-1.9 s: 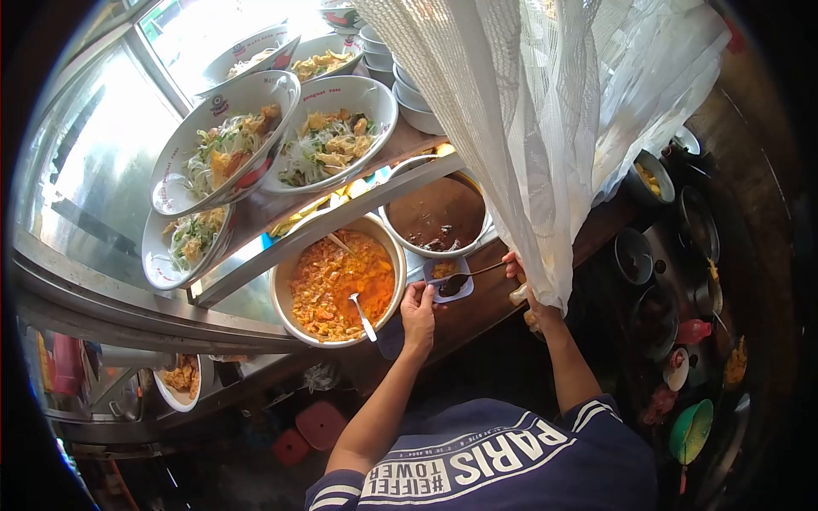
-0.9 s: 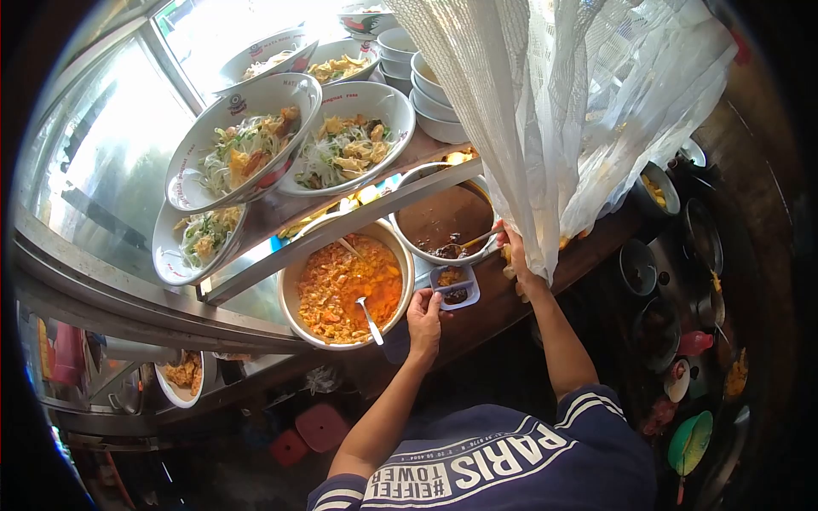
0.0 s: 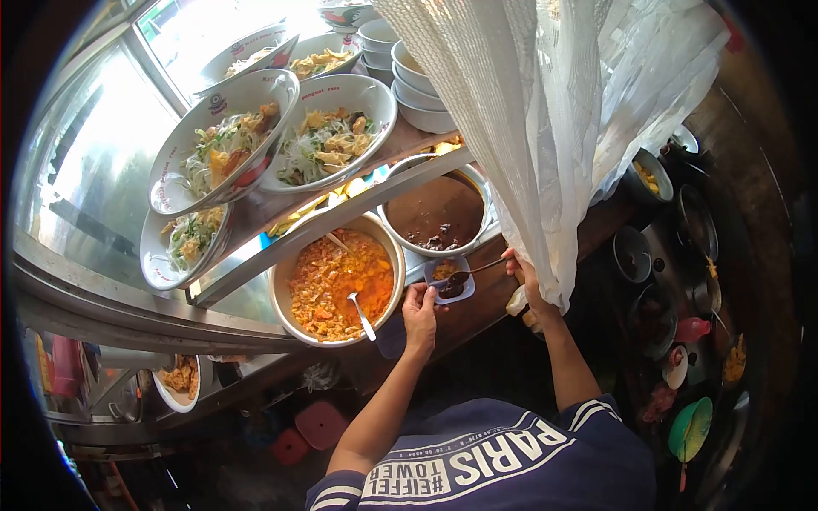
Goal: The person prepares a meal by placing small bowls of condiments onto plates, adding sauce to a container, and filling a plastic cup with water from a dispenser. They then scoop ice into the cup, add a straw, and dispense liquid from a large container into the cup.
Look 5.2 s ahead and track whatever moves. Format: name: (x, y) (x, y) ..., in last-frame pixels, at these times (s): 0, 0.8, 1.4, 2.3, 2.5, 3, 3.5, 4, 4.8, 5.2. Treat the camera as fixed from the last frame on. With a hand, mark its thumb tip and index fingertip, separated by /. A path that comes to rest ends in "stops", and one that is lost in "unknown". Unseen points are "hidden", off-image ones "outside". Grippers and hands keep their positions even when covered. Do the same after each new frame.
purple divided sauce dish: (449, 280) (464, 311) stops
purple divided sauce dish: (391, 339) (391, 339) (407, 345) (445, 291) (445, 291) (444, 289) (446, 282) stops
metal dark-sauce spoon: (476, 270) (469, 234) (470, 234) (467, 218) (462, 229) (464, 235) (466, 225) (473, 254) (458, 233) (467, 226)
left hand: (431, 286)/(434, 286) (422, 336)/(417, 328) (394, 350)/(389, 348) (429, 298)/(428, 296) (432, 297)/(429, 295) (429, 296)/(427, 295) (432, 288)/(430, 287) stops
right hand: (526, 259)/(519, 259) (493, 222)/(487, 224) (503, 225)/(495, 227) (502, 227)/(499, 226) (478, 234)/(483, 218) (506, 232)/(499, 230) (522, 227)/(518, 220) (530, 256)/(518, 248) (493, 243)/(487, 242) (517, 231)/(513, 217)

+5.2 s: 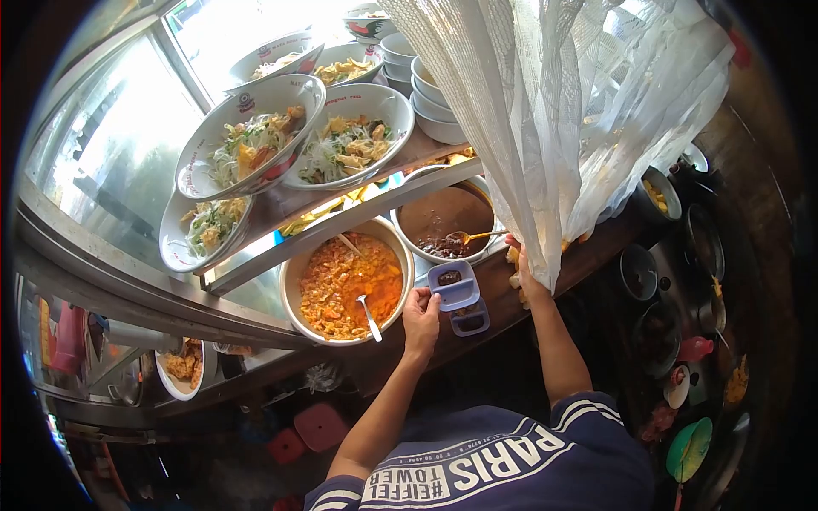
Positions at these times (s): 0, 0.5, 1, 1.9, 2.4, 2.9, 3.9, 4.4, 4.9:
purple divided sauce dish: (469, 318) (469, 318) (469, 318) (469, 318) (466, 316) (388, 358) (367, 371) stops
purple divided sauce dish: (452, 285) (455, 284) (455, 309) (414, 374) (399, 384) (349, 393) (330, 380) (319, 379) (307, 371)
metal dark-sauce spoon: (477, 236) (477, 259) (474, 237) (477, 255) (481, 250) hidden hidden hidden hidden
left hand: (437, 292)/(436, 291) (439, 290)/(438, 288) (438, 315)/(437, 314) (397, 382)/(396, 379) (382, 393)/(381, 389) (337, 406)/(335, 402) (318, 393)/(318, 389) (306, 392)/(306, 389) (294, 385)/(296, 382)
right hand: (524, 242)/(521, 229) (519, 269)/(529, 246) (510, 263)/(511, 257) (487, 273)/(486, 246) (481, 306)/(483, 307) (402, 348)/(405, 346) (371, 308)/(371, 312) (391, 302)/(385, 306) (396, 292)/(387, 298)

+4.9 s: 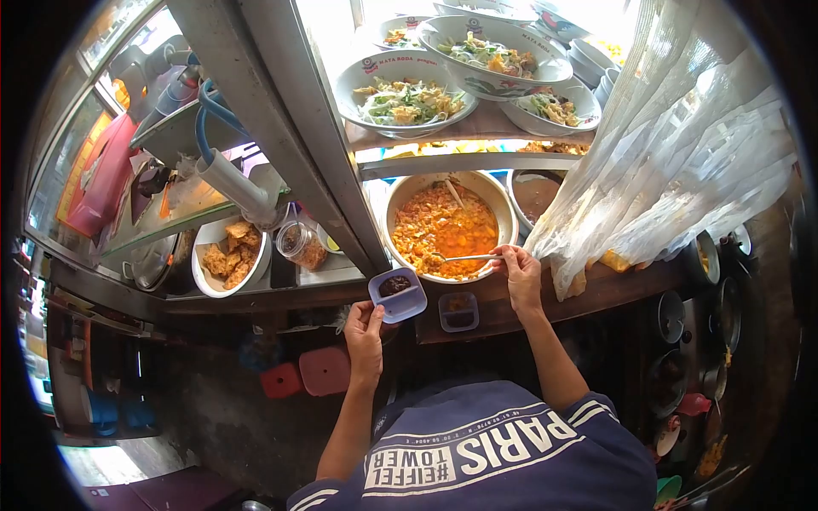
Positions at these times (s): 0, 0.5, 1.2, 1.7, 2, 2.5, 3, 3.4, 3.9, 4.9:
purple divided sauce dish: (459, 312) (459, 312) (459, 312) (459, 312) (459, 312) (459, 312) (459, 312) (459, 312) (458, 312) (417, 318)
purple divided sauce dish: (397, 295) (421, 273) (409, 278) (395, 294) (397, 291) (415, 279) (412, 280) (402, 311) (407, 338) (411, 365)
metal chili spoon: (463, 258) (478, 255) (475, 247) (460, 260) (466, 258) (447, 281) (472, 252) (468, 259) (475, 267) (475, 267)
left hand: (378, 306)/(380, 304) (400, 281)/(401, 280) (390, 289)/(391, 286) (376, 306)/(377, 304) (379, 303)/(379, 301) (394, 290)/(396, 288) (391, 291)/(392, 290) (375, 307)/(380, 309) (376, 315)/(390, 319) (396, 328)/(412, 325)
right hand: (508, 246)/(496, 250) (535, 245)/(521, 248) (517, 243)/(509, 245) (489, 244)/(483, 248) (507, 241)/(497, 246) (494, 272)/(484, 274) (525, 257)/(513, 256) (476, 270)/(476, 258) (480, 309)/(482, 310) (442, 306)/(444, 311)

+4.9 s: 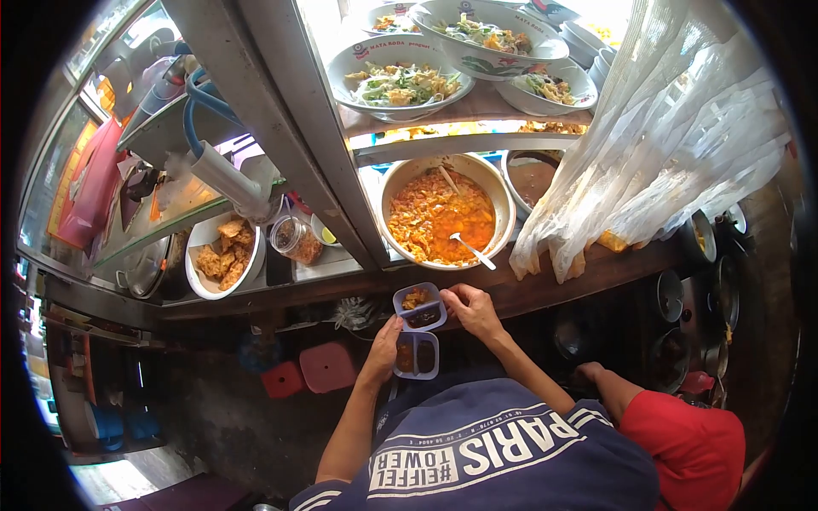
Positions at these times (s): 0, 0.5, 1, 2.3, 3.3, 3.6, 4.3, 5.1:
purple divided sauce dish: (419, 307) (402, 309) (380, 318) (312, 348) (305, 396) (305, 411) outside outside
purple divided sauce dish: (415, 355) (403, 361) (386, 375) (324, 401) (341, 439) (342, 450) outside outside
white lace curtain: (652, 143) (652, 143) (652, 143) (571, 137) (504, 105) (495, 120) (495, 120) hidden
left hand: (398, 318)/(414, 314) (382, 325)/(395, 317) (360, 339)/(372, 328) (295, 371)/(305, 357) (317, 425)/(311, 408) (303, 443)/(310, 429) outside outside
right hand: (444, 293)/(446, 298) (471, 259)/(458, 265) (559, 213)/(592, 207) (303, 194)/(331, 180) (354, 299)/(376, 269) (375, 357)/(384, 347) outside outside

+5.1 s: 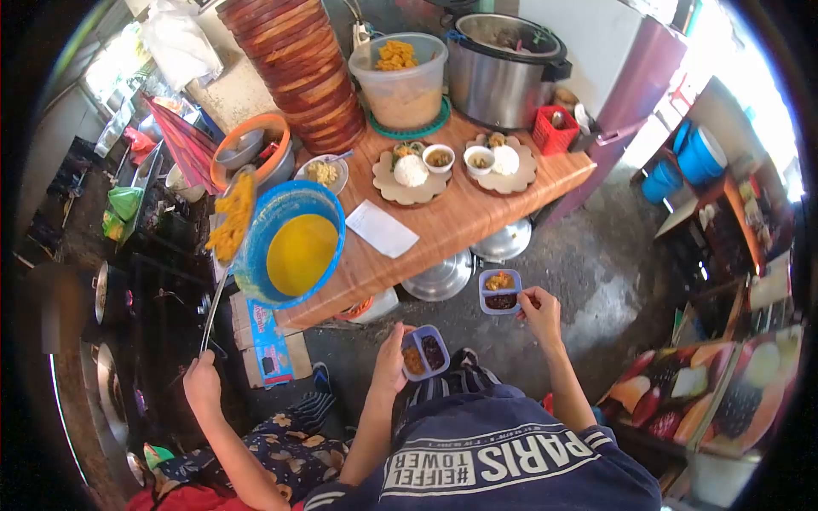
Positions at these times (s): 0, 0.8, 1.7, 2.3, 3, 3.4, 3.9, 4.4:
purple divided sauce dish: (500, 291) (535, 163) (528, 160) stops
purple divided sauce dish: (423, 353) (452, 236) (394, 178) (386, 177) (389, 177) (389, 177) (389, 177) hidden
left hand: (398, 323)/(416, 331) (421, 241)/(427, 239) (385, 198)/(387, 197) (388, 193)/(382, 194) (564, 166)/(559, 150) (509, 225)/(506, 230) (655, 204)/(655, 208) (687, 253)/(684, 250)
right hand: (522, 291)/(520, 295) (542, 151)/(543, 153) (550, 143)/(544, 135) (548, 148)/(542, 142) (526, 173)/(501, 188) (588, 193)/(557, 202) (627, 230)/(621, 224) (678, 250)/(667, 250)

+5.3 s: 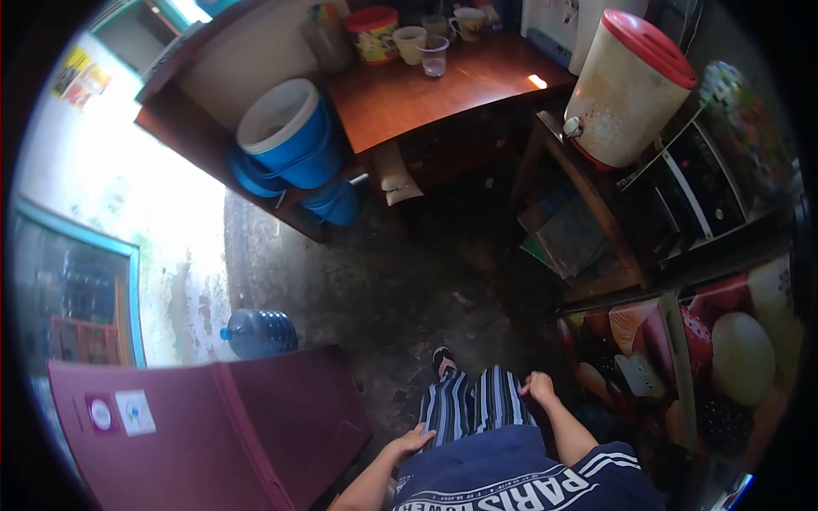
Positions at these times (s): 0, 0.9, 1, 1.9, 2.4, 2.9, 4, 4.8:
clear plastic cup: hidden hidden hidden hidden (421, 153) (427, 160) (396, 125) (442, 45)
stack of clear plastic cups: hidden hidden hidden hidden (440, 161) (453, 177) hidden hidden
left hand: (436, 430)/(422, 423) (468, 311)/(450, 307) (466, 307)/(450, 304) (420, 182)/(417, 170) (433, 164)/(421, 162) (437, 160)/(425, 157) (411, 132)/(375, 112) (448, 45)/(439, 38)
right hand: (532, 371)/(527, 380) (447, 147)/(442, 136) (429, 127)/(423, 121) (411, 122)/(414, 110) (444, 171)/(457, 156) (452, 189)/(460, 172) (433, 151)/(437, 136) (498, 149)/(497, 166)

